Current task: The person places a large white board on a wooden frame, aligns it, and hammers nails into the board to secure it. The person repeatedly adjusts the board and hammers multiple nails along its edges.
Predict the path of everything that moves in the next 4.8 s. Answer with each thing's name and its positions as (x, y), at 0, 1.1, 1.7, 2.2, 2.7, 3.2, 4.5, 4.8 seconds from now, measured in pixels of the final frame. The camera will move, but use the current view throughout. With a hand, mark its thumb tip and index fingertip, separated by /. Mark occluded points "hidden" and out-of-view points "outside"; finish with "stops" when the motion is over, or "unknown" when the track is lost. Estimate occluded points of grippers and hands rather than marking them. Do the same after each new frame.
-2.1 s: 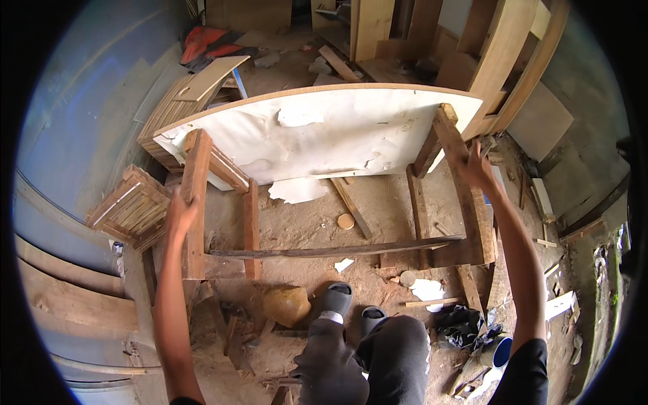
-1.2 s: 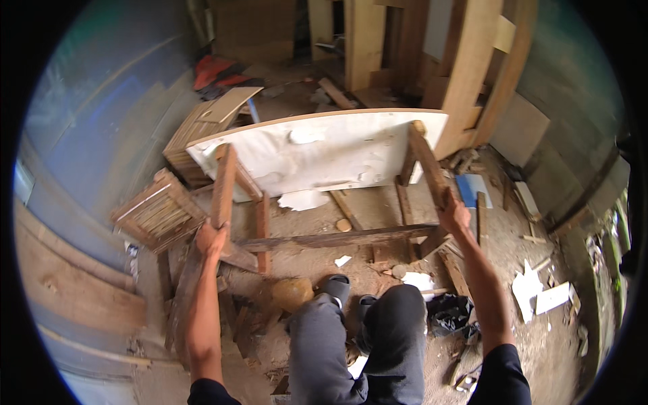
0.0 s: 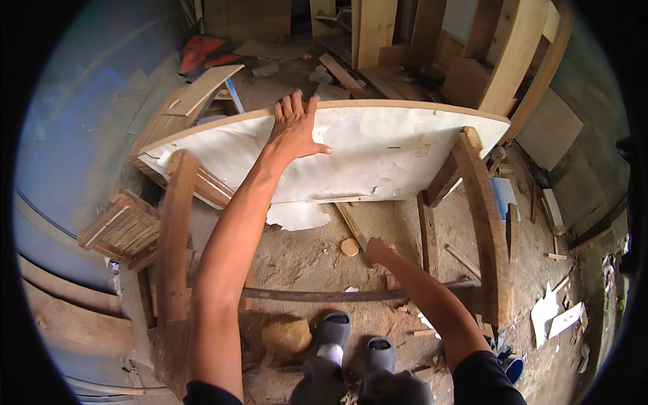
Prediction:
wooden table with white board top: (329, 157) (339, 158) (339, 160) (316, 164) (316, 164) (321, 156) (333, 158) (332, 154)
long narrow wooden slat: (354, 229) (402, 260) (506, 244) (365, 286) (242, 291) (332, 275) (505, 252) (516, 245)
left hand: (324, 138)/(315, 94) (310, 129)/(299, 113) (317, 128)/(317, 107) (361, 301)/(376, 265) (223, 295)/(219, 274) (198, 283)/(193, 269) (482, 197)/(437, 192) (475, 200)/(439, 198)
right hand: (371, 255)/(373, 248) (421, 291)/(434, 288) (528, 326)/(533, 313) (452, 332)/(456, 304) (331, 324)/(331, 298) (413, 320)/(435, 303) (494, 277)/(491, 285) (516, 264)/(511, 261)

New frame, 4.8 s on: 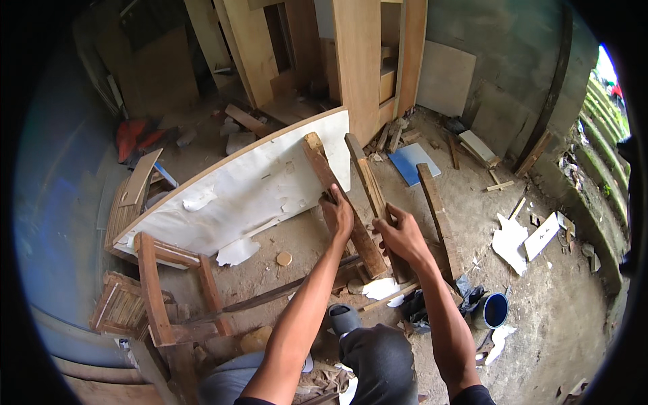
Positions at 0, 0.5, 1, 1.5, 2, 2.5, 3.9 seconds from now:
wooden table with white board top: (248, 192) (249, 194) (241, 197) (238, 202) (237, 201) (242, 197) (235, 202)
long narrow wooden slat: (376, 202) (367, 189) (350, 202) (353, 187) (353, 189) (344, 189) (373, 206)
left hand: (338, 184)/(319, 194) (340, 183)/(328, 185) (243, 256)/(231, 241) (170, 303)/(149, 301) (169, 304)/(149, 300) (167, 303)/(149, 301) (177, 329)/(163, 335)
right hand: (377, 218)/(382, 217) (374, 226)/(390, 208) (369, 225)/(370, 203) (364, 225)/(377, 193) (365, 222)/(376, 195) (358, 220)/(373, 203) (383, 241)/(397, 223)

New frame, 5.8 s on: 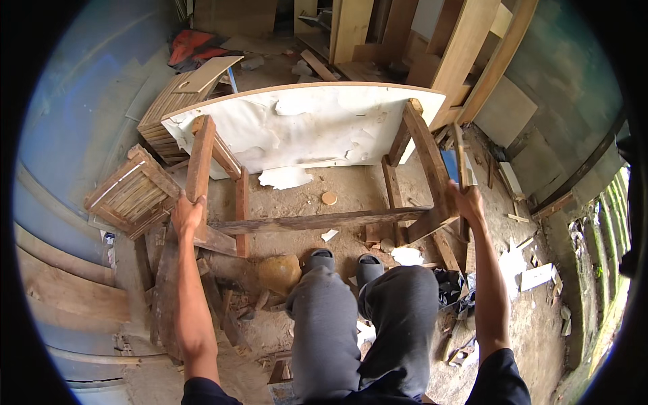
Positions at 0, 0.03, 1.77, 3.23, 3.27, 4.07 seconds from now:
wooden table with white board top: (307, 130) (307, 130) (366, 147) (360, 155) (360, 154) (357, 169)
long narrow wooden slat: (463, 177) (458, 176) (466, 250) (478, 255) (478, 256) (464, 233)
left hand: (202, 197)/(183, 192) (202, 197)/(183, 191) (440, 150)/(430, 136) (439, 151)/(433, 137) (439, 151)/(433, 137) (432, 169)/(435, 153)
right hand: (449, 183)/(463, 196) (446, 184)/(463, 192) (450, 292)/(465, 283) (472, 271)/(468, 267) (472, 271)/(467, 267) (458, 216)/(449, 219)

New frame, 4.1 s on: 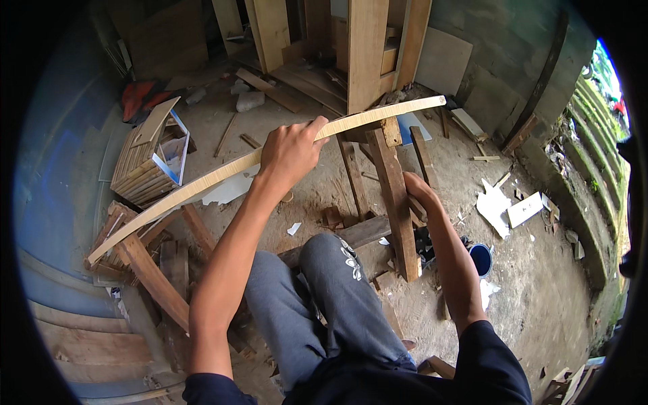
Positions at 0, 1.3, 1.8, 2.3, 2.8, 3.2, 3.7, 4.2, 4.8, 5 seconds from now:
wooden table with white board top: (255, 164) (245, 143) (244, 148) (253, 150) (258, 134) (252, 132) stops
long narrow wooden slat: (410, 187) (450, 191) (409, 187) (358, 191) (359, 160) (345, 134) (330, 121) (352, 125) (405, 246) (390, 256)
left hand: (324, 139)/(322, 124) (287, 124)/(283, 111) (238, 143)/(234, 126) (239, 153)/(234, 139) (235, 122)/(230, 108) (239, 116)/(235, 100) (242, 114)/(237, 98) (241, 116)/(235, 101) (239, 125)/(232, 111) (240, 125)/(232, 112)
right hand: (396, 173)/(391, 179) (449, 208)/(447, 202) (424, 214)/(430, 199) (388, 219)/(393, 198) (375, 177)/(378, 154) (362, 154)/(364, 134) (356, 143)/(357, 123) (379, 156)/(385, 140) (409, 230)/(417, 227) (403, 164)/(405, 161)

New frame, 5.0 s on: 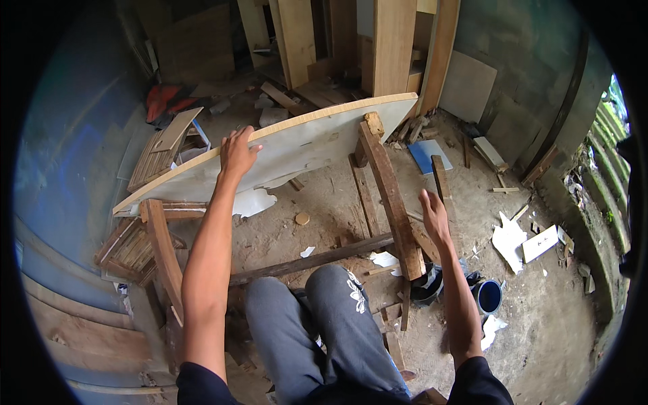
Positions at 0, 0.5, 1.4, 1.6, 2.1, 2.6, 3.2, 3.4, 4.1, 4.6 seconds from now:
wooden table with white board top: (271, 155) (253, 171) (242, 174) (243, 175) (241, 181) (237, 182) (238, 183) (236, 185) (237, 194) (247, 185)
left hand: (259, 147)/(252, 133) (212, 178)/(205, 166) (170, 260)/(166, 260) (170, 265)/(166, 265) (172, 269)/(168, 270) (172, 269)/(168, 269) (161, 239)/(140, 244) (164, 243)/(141, 245) (161, 255)/(138, 259) (156, 254)/(122, 243)
right hand: (421, 199)/(423, 194) (386, 184)/(398, 172) (395, 181)/(407, 174) (397, 186)/(408, 178) (400, 192)/(414, 178) (402, 192)/(416, 179) (403, 195)/(413, 182) (406, 195)/(417, 186) (412, 208)/(423, 197) (404, 207)/(415, 205)

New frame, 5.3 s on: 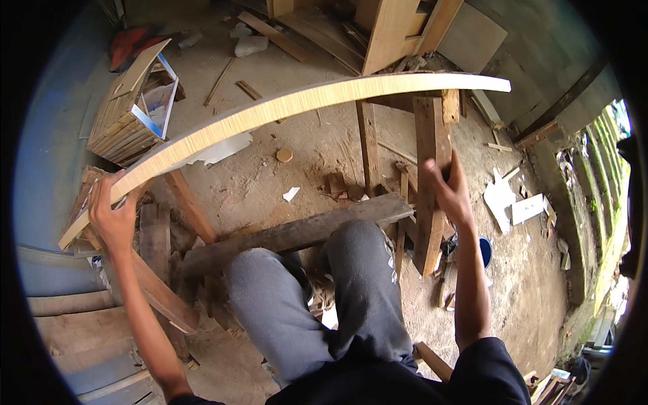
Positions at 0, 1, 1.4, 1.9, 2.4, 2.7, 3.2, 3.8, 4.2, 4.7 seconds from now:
wooden table with white board top: (278, 109) (222, 146) (226, 149) (197, 147) (216, 132) (230, 119) (176, 135) (215, 128) (208, 132) (259, 112)
left hand: (137, 183)/(122, 174) (97, 216)/(98, 204) (78, 237)/(79, 246) (91, 281)/(98, 292) (103, 322)/(120, 328) (90, 299)/(104, 321) (75, 235)/(78, 251) (98, 266)/(105, 286) (104, 221)/(110, 239) (155, 190)/(138, 177)
right hand: (432, 157)/(444, 142) (475, 92)/(462, 97) (481, 107)/(466, 112) (445, 36)/(433, 46) (386, 21)/(378, 27) (411, 39)/(399, 41) (429, 67)/(417, 62) (421, 85)/(410, 77) (434, 111)/(421, 106) (421, 111)/(442, 104)

